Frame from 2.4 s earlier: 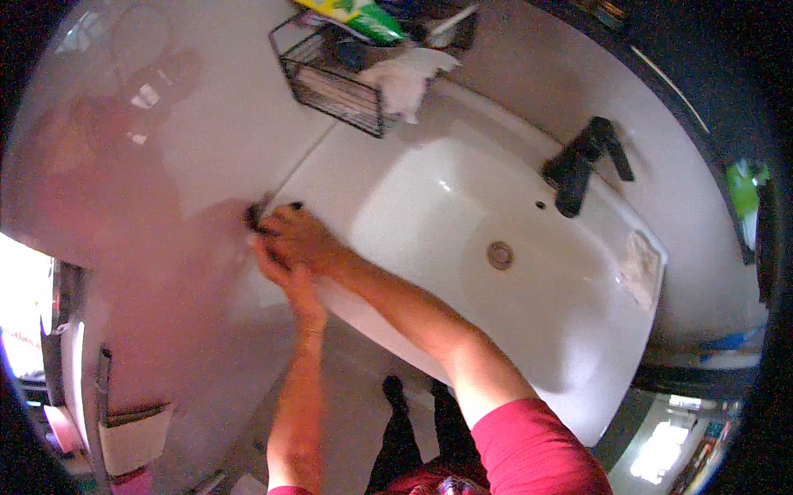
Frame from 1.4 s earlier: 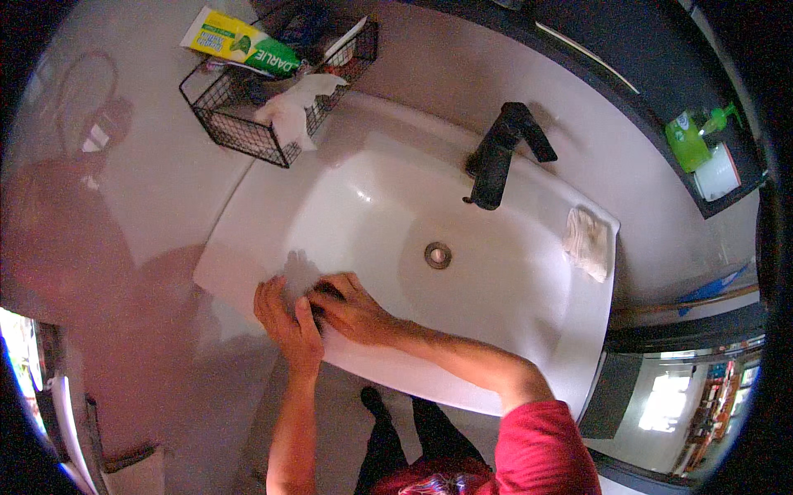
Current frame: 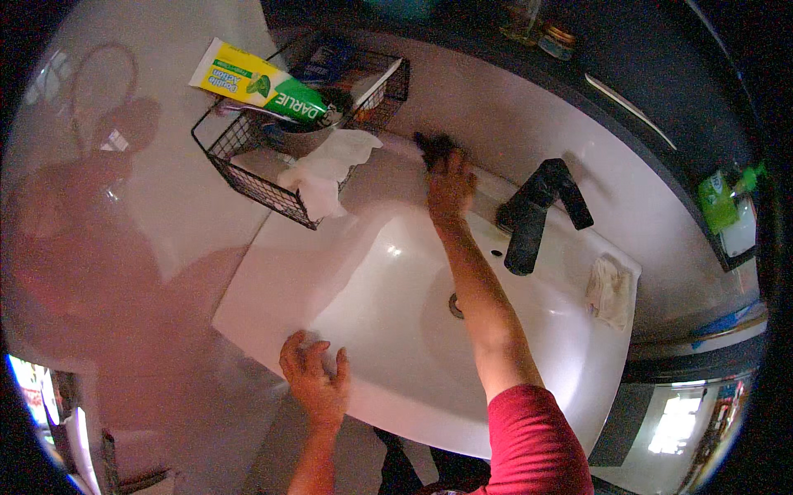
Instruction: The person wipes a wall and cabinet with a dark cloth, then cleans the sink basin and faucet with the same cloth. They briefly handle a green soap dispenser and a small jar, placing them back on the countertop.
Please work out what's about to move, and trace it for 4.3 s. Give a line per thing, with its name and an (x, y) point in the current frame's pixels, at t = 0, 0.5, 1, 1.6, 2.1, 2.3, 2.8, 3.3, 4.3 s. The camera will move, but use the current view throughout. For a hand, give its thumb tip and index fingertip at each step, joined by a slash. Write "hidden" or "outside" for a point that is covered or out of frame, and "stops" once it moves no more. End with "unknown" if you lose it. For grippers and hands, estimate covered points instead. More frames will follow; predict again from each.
dark brown cloth: (436, 151) (377, 145) (450, 194) (534, 245) (525, 205) (511, 233) (579, 194) (543, 164) (524, 332)
right hand: (437, 170)/(444, 153) (364, 160)/(368, 151) (441, 219)/(453, 208) (525, 270)/(542, 248) (504, 230)/(513, 215) (497, 264)/(506, 247) (573, 210)/(582, 194) (556, 191)/(553, 167) (537, 303)/(533, 294)

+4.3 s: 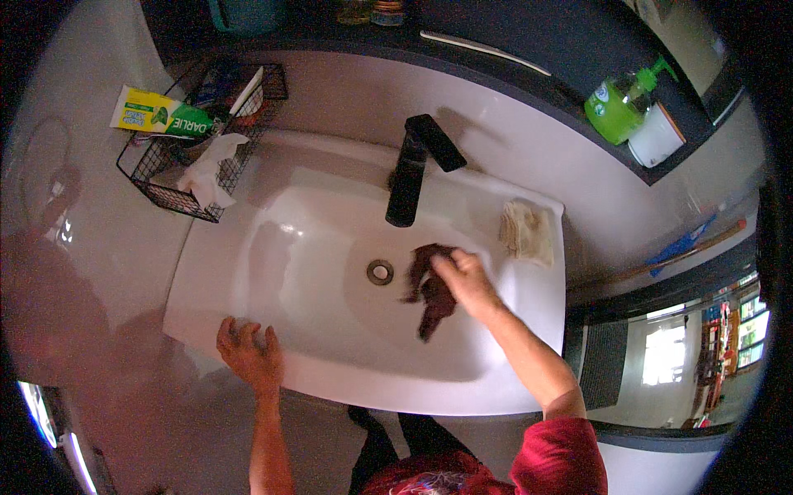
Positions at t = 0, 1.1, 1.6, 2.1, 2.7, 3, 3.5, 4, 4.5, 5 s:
dark brown cloth: (430, 285) (396, 222) (324, 221) (452, 271) (319, 254) (264, 272) (356, 327) (476, 307) (352, 371) (171, 328)
left hand: (267, 333)/(255, 328) (266, 333)/(254, 329) (266, 335)/(254, 330) (269, 333)/(255, 327) (270, 333)/(256, 327) (261, 330)/(243, 314) (275, 332)/(259, 322) (273, 330)/(260, 323) (213, 360)/(216, 341) (231, 423)/(228, 415)
right hand: (434, 254)/(431, 246) (407, 237)/(393, 220) (338, 255)/(323, 237) (439, 307)/(442, 285) (320, 284)/(317, 256) (258, 307)/(256, 272) (361, 352)/(356, 330) (478, 333)/(480, 325) (357, 410)/(344, 390) (192, 359)/(185, 350)

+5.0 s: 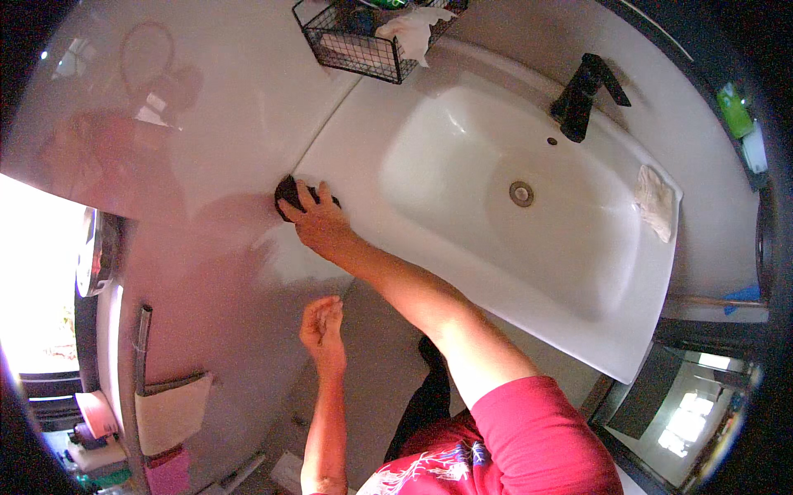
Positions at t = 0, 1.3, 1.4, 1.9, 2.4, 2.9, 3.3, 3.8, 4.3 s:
dark brown cloth: (295, 196) (529, 217) (528, 223) (527, 208) (539, 185) (535, 169) (530, 165) (533, 158) (525, 168)
left hand: (333, 306)/(331, 298) (528, 222)/(534, 216) (523, 213)/(529, 211) (525, 189)/(524, 193) (520, 171)/(533, 163) (531, 160)/(540, 159) (497, 153)/(493, 161) (519, 136)/(527, 140) (504, 131)/(511, 138)
right hand: (308, 232)/(303, 221) (526, 249)/(540, 207) (549, 224)/(561, 179) (629, 93)/(614, 99) (549, 177)/(548, 171) (540, 154)/(540, 153) (560, 152)/(557, 142) (550, 181)/(553, 166) (546, 185)/(543, 177)

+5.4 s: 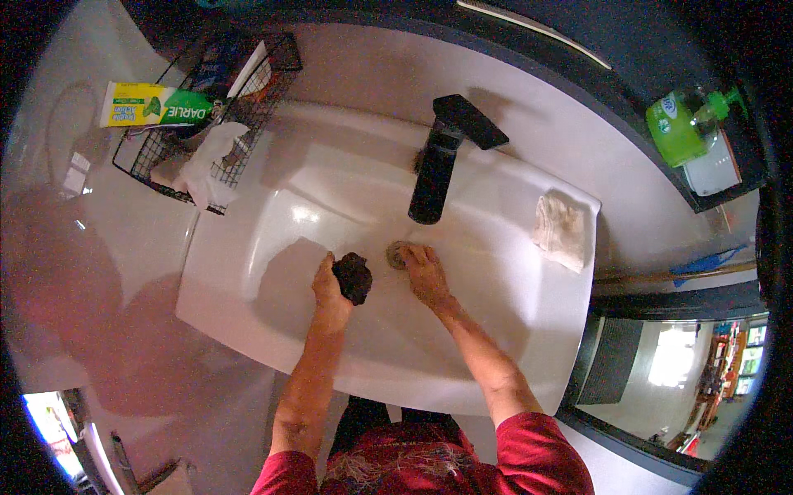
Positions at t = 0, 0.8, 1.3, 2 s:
dark brown cloth: (352, 277) (368, 272) (405, 250) (390, 267)
left hand: (332, 254)/(345, 255) (353, 247)/(364, 249) (350, 238)/(352, 237) (382, 247)/(393, 244)
right hand: (412, 267)/(404, 250) (411, 249)/(408, 238) (428, 245)/(435, 236) (390, 236)/(389, 243)

